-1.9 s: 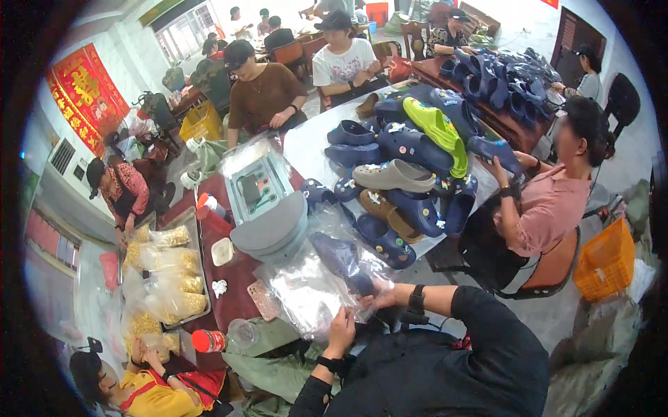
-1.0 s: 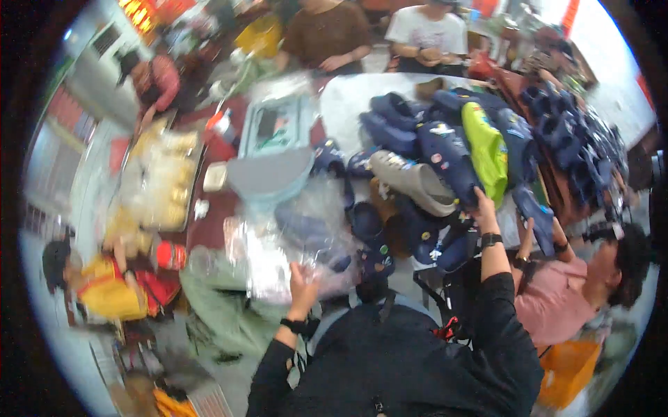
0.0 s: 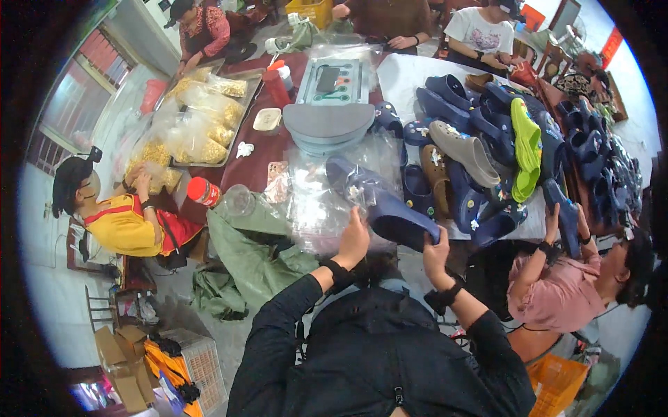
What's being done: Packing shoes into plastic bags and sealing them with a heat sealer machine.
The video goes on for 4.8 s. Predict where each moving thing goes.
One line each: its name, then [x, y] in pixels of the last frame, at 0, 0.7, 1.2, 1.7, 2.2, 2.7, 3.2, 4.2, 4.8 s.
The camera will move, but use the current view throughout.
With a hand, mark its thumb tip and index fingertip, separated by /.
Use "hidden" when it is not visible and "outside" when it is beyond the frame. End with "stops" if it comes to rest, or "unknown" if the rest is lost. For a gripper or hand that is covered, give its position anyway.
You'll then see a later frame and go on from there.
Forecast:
navy clog: [344, 177] [339, 169] [358, 181] [351, 179] [344, 187] [351, 179] [258, 249] hidden hidden
navy clog with white charms: [395, 216] [371, 200] [359, 197] [338, 188] [325, 202] [345, 203] [243, 263] hidden hidden
clear plastic bag: [350, 190] [347, 187] [352, 190] [343, 187] [332, 194] [348, 194] [256, 257] hidden hidden
green woven sack: [259, 250] [259, 250] [259, 250] [259, 250] [259, 250] [255, 262] [255, 259] [259, 262] [239, 243]
left hand: [366, 220]/[357, 206] [374, 221]/[375, 200] [382, 226]/[386, 206] [380, 216]/[381, 196] [354, 216]/[354, 195] [282, 278]/[276, 274] [271, 308]/[271, 304] [285, 287]/[285, 285] [555, 328]/[618, 236]
right hand: [426, 232]/[434, 226] [404, 224]/[412, 220] [404, 224]/[403, 218] [386, 216]/[383, 199] [378, 202]/[370, 177] [409, 186]/[404, 181] [271, 254]/[267, 253] [336, 265]/[332, 260] [498, 187]/[486, 184]

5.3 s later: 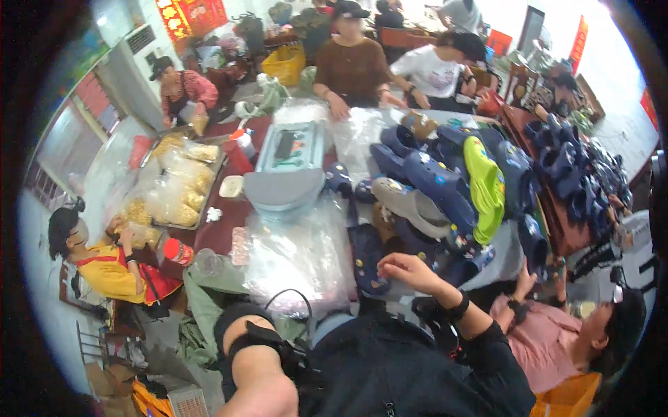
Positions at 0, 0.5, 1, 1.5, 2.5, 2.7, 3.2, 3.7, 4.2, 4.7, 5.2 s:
navy clog with colorful charms: [440, 188] [440, 188] [440, 188] [440, 188] [429, 180] [437, 185] [388, 206] [340, 307] [323, 294] [323, 280] [314, 274]
right hand: [388, 267]/[381, 267] [315, 277]/[313, 276] [300, 272]/[300, 270] [333, 261]/[331, 259] [444, 213]/[457, 203] [445, 202]/[446, 201] [404, 230]/[403, 230] [354, 309]/[355, 312] [336, 301]/[335, 305] [321, 279]/[324, 285] [314, 266]/[315, 272]

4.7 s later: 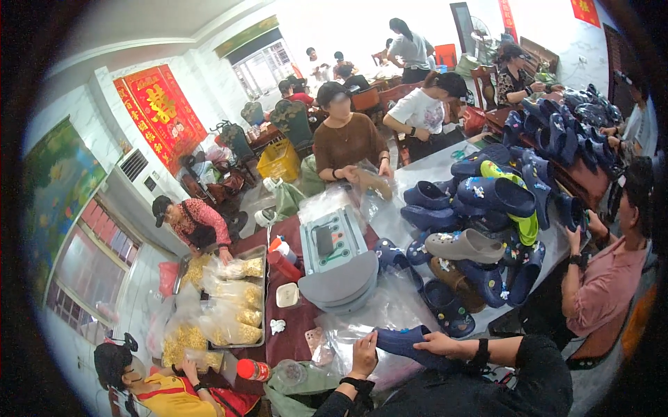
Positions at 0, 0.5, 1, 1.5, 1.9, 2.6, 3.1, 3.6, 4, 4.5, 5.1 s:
navy clog with colorful charms: [415, 347] [407, 343] [405, 340] [389, 345] [389, 345] [391, 345] [393, 344] [399, 342] [405, 344] [396, 337] [381, 320]
clear plastic bag: [376, 328] [377, 325] [377, 325] [377, 324] [374, 325] [372, 326] [371, 325] [357, 309] [360, 306] [350, 303] [362, 310]
left hand: [372, 347]/[376, 332] [366, 337]/[372, 323] [368, 335]/[374, 320] [369, 342]/[372, 327] [373, 335]/[372, 319] [377, 342]/[374, 326] [384, 353]/[382, 334] [395, 348]/[396, 328] [407, 341]/[416, 323] [373, 318]/[370, 299] [412, 344]/[425, 326]
right hand: [414, 347]/[417, 351] [401, 339]/[403, 344] [394, 334]/[392, 339] [388, 338]/[386, 342] [393, 343]/[392, 343] [395, 339]/[397, 339] [398, 340]/[401, 339] [408, 341]/[406, 336] [413, 330]/[407, 326] [411, 336]/[407, 330] [415, 326]/[407, 323]

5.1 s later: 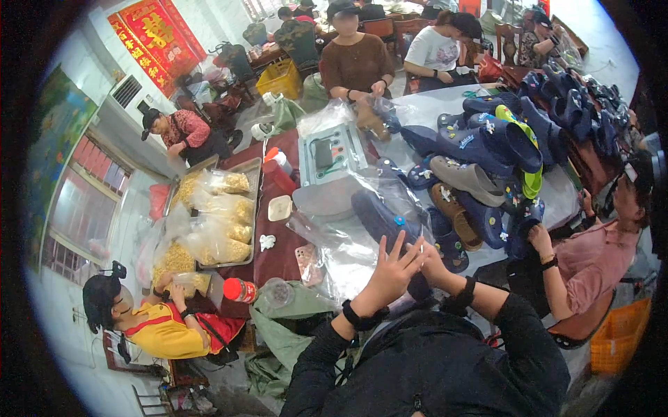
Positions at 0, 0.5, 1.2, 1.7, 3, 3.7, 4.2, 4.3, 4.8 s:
navy clog with colorful charms: [386, 229] [385, 252] [391, 249] [386, 243] [392, 248] [386, 239] [379, 241] stops
clear plastic bag: [360, 224] [369, 236] [376, 244] [373, 248] [375, 253] [367, 251] stops
navy clog with lettering and charms: [472, 148] [472, 148] [472, 148] [472, 148] [452, 181] [458, 268] [442, 268] [441, 271] [433, 275]
left hand: [409, 269]/[424, 250] [357, 273]/[348, 259] [379, 286]/[380, 274] [383, 291]/[384, 279] [407, 282]/[399, 273] [411, 274]/[404, 259] [401, 268]/[389, 252] [398, 266]/[386, 251] [402, 271]/[395, 253]
right hand: [413, 249]/[404, 245] [397, 247]/[392, 248] [403, 243]/[400, 245] [399, 280]/[407, 259] [495, 175]/[488, 167] [498, 246]/[491, 239] [482, 266]/[482, 252] [478, 272]/[479, 256] [469, 274]/[468, 261]

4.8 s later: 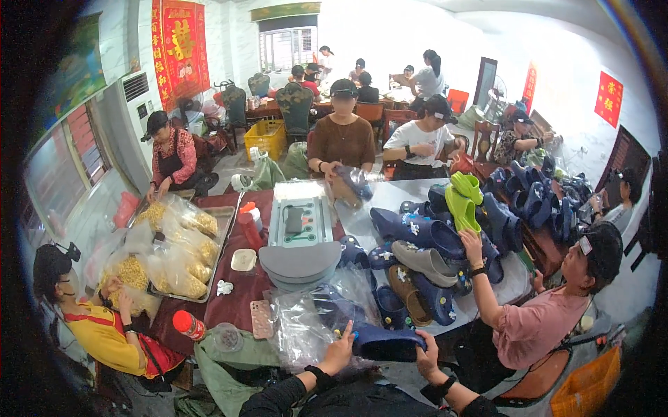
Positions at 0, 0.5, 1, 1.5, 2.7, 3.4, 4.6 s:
navy clog with lettering and charms: [384, 342] [361, 338] [355, 333] [348, 326] [341, 329] [339, 328] [322, 327]
left hand: [354, 337]/[349, 320] [354, 343]/[354, 327] [355, 347]/[350, 329] [354, 346]/[349, 330] [341, 353]/[332, 328] [339, 339]/[335, 321] [348, 356]/[351, 337]
right hand: [419, 344]/[418, 333] [390, 366]/[394, 348] [380, 357]/[386, 344] [374, 354]/[381, 343] [367, 348]/[377, 342] [354, 355]/[362, 331] [350, 361]/[350, 331]

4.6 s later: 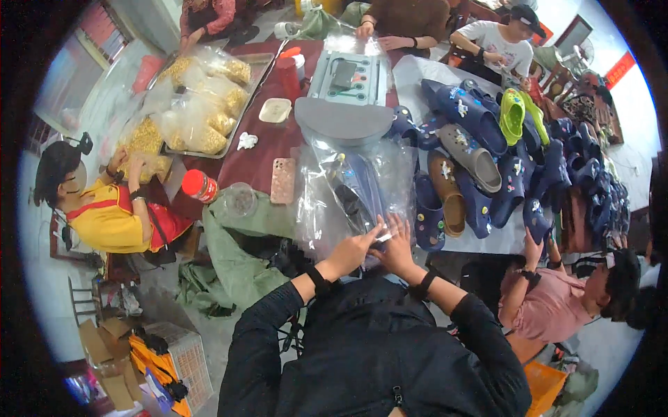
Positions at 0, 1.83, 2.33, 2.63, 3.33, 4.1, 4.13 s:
green woven sack: [245, 250] [245, 256] [241, 251] [265, 246] stops
navy clog with colorful charms: [365, 188] [255, 263] hidden hidden hidden hidden hidden
clear plastic bag: [353, 193] [253, 268] hidden hidden hidden hidden hidden
navy clog with lettering and charms: [351, 204] [249, 275] hidden hidden hidden hidden hidden
navy clog with blue and white charms: [470, 117] [470, 117] [470, 117] [470, 117] [470, 117] [472, 103] [469, 104]
left hand: [369, 246]/[379, 225] [269, 299]/[264, 300] [301, 289]/[294, 287] [367, 249]/[365, 248] [464, 192]/[463, 189] [349, 234]/[348, 227] [348, 235]/[347, 227]
right hand: [369, 252]/[380, 217] [271, 282]/[261, 281] [291, 265]/[289, 260] [373, 204]/[366, 197] [413, 236]/[402, 225] [474, 128]/[477, 126] [470, 134]/[473, 132]

